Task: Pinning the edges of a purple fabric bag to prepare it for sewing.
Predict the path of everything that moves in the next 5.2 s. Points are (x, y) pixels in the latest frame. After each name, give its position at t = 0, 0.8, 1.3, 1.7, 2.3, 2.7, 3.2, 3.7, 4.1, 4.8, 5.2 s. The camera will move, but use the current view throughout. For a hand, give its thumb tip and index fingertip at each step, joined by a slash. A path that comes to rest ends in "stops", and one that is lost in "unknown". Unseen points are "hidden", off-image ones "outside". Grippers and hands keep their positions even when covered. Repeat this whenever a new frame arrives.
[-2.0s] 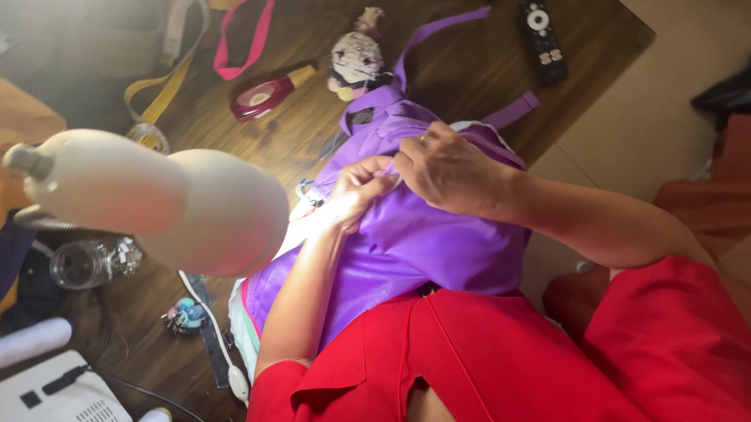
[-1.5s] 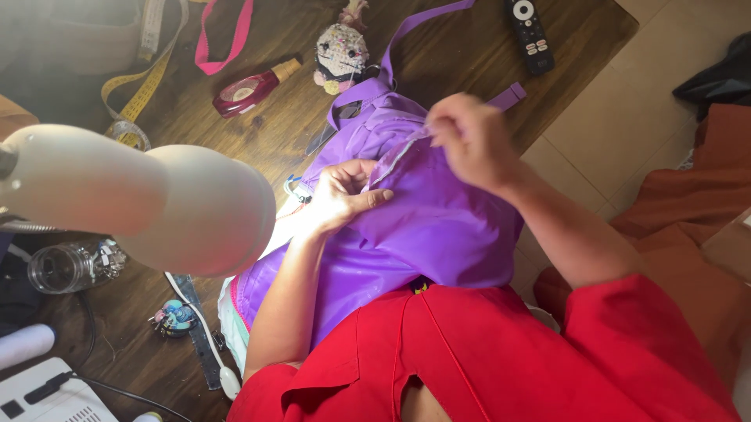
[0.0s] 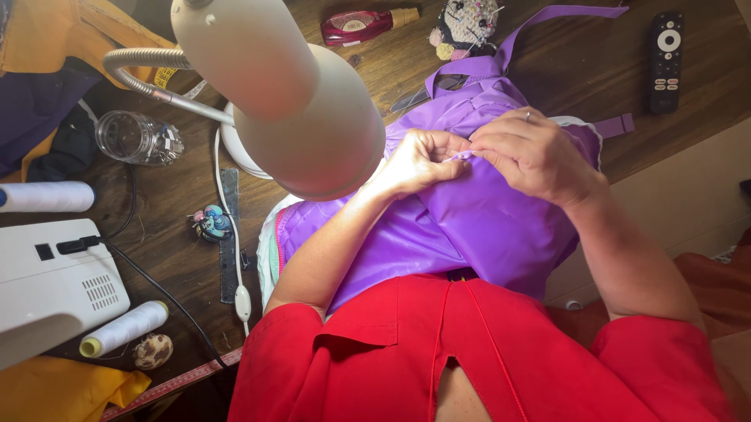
left hand: (466, 169)/(475, 156) (469, 171)/(481, 155) (472, 178)/(488, 148) (486, 157)/(490, 152) (498, 150)/(504, 143) (494, 147)/(493, 147) (489, 149)/(491, 138) (488, 141)/(486, 159) (493, 151)/(488, 160) (487, 151)/(488, 158) (485, 152)/(489, 155)
right hand: (472, 149)/(471, 147) (532, 156)/(563, 110) (547, 114)/(524, 123) (545, 110)/(537, 108) (546, 122)/(541, 124) (546, 127)/(538, 124) (533, 120)/(534, 123) (554, 127)/(540, 135) (555, 126)/(539, 137) (545, 130)/(537, 132) (514, 136)/(508, 134)

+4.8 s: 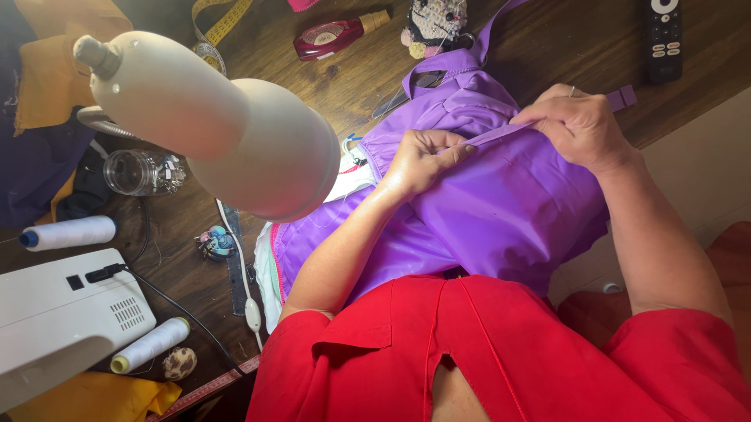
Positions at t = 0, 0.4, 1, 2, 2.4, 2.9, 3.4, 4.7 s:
purple fabric bag: (456, 197) (456, 197) (450, 196) (437, 185) (440, 185) (443, 198) stops
right hand: (526, 118)/(517, 121) (489, 130)/(482, 129) (486, 132)/(492, 130) (434, 25)/(440, 2) outside/(445, 8) (491, 119)/(503, 128) (487, 132)/(494, 148) (478, 137)/(481, 154)

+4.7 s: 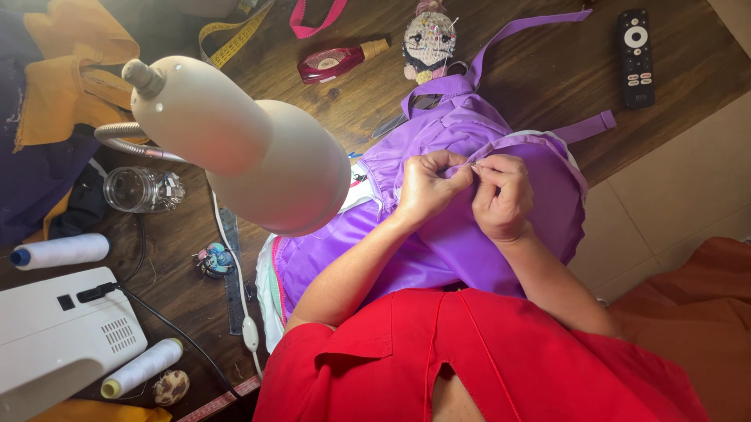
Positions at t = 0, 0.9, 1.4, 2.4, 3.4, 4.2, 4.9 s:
left hand: (471, 170)/(468, 168) (472, 171)/(478, 166) (476, 176)/(481, 169) (475, 182)/(477, 172) (478, 175)/(486, 148) (508, 137)/(504, 143) (426, 162)/(427, 151)
right hand: (479, 157)/(482, 173) (490, 145)/(498, 154) (494, 152)/(503, 152) (488, 155)/(491, 159) (520, 128)/(512, 120) (573, 107)/(560, 112) (479, 123)/(475, 121)

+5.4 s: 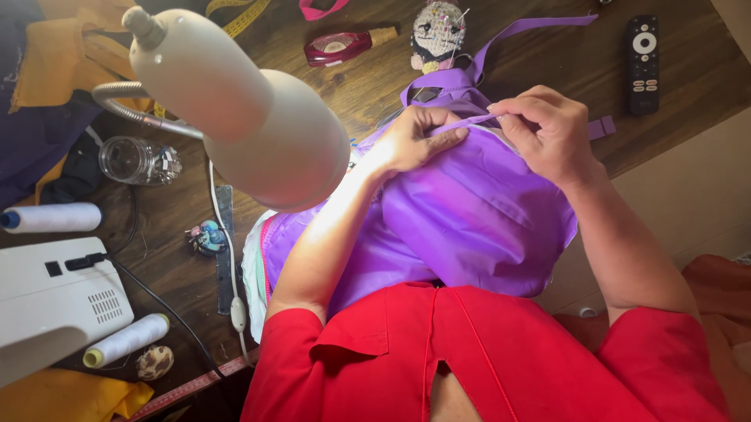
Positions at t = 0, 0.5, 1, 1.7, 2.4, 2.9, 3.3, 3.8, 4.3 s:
left hand: (466, 133)/(469, 134) (468, 135)/(473, 135) (469, 138)/(477, 133) (472, 133)/(477, 134) (469, 125)/(473, 131) (473, 130)/(479, 133) stops
right hand: (503, 109)/(496, 110) (478, 114)/(474, 112) (487, 129)/(484, 130) (514, 134)/(514, 135) (500, 138)/(499, 129) (515, 113)/(501, 108) (505, 115)/(497, 114) (514, 101)/(505, 112) (554, 127)/(570, 109)

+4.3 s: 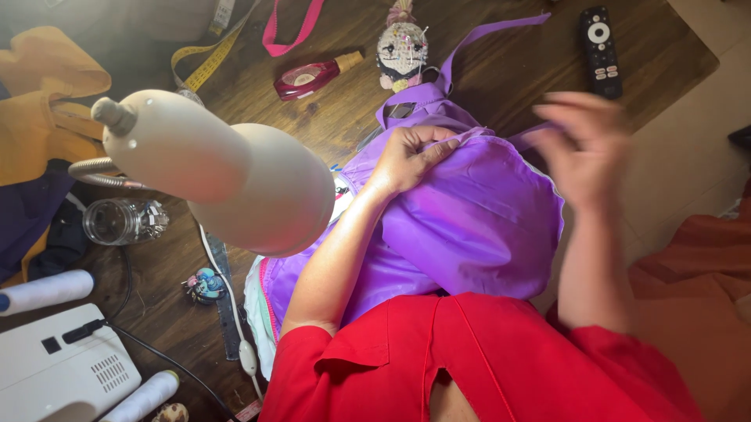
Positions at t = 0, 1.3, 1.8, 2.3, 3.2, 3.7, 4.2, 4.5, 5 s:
left hand: (455, 142)/(462, 143) (456, 164)/(449, 137) (450, 173)/(437, 158) (447, 155)/(449, 147) (457, 148)/(462, 145) (457, 145)/(463, 145) (461, 154)/(468, 150) (460, 150)/(467, 144) (458, 149)/(464, 146)
right hand: (528, 128)/(540, 110) (470, 134)/(467, 131) (480, 127)/(477, 126) (476, 135)/(475, 133) (488, 144)/(486, 151) (486, 153)/(484, 155) (485, 147)/(479, 150) (476, 145)/(474, 144) (465, 144)/(463, 143)

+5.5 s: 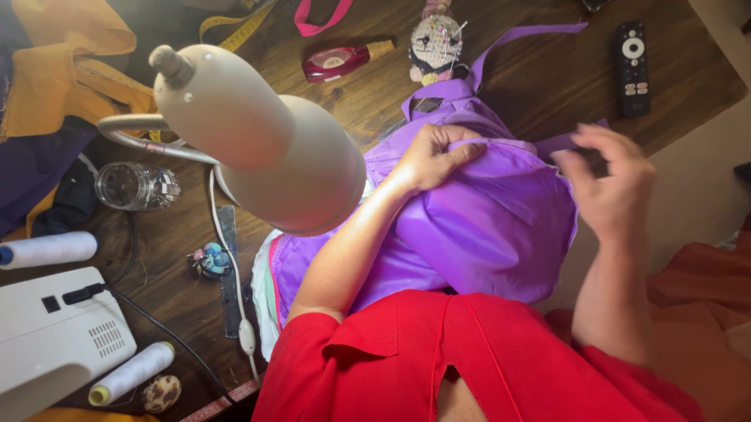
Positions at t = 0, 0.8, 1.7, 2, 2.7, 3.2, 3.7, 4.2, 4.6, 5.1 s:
left hand: (482, 147)/(490, 146) (469, 137)/(480, 146) (477, 159)/(473, 153) (482, 165)/(483, 150) (488, 174)/(486, 165) (459, 121)/(478, 157) (486, 169)/(484, 165) (482, 158)/(485, 156) (472, 158)/(470, 161) (467, 152)/(456, 162)
right hand: (562, 150)/(576, 140) (499, 151)/(496, 150) (507, 156)/(505, 155) (513, 153)/(512, 159) (502, 156)/(501, 151) (509, 157)/(508, 164) (510, 155)/(509, 160) (502, 152)/(505, 163) (493, 142)/(498, 154) (461, 56)/(469, 45)

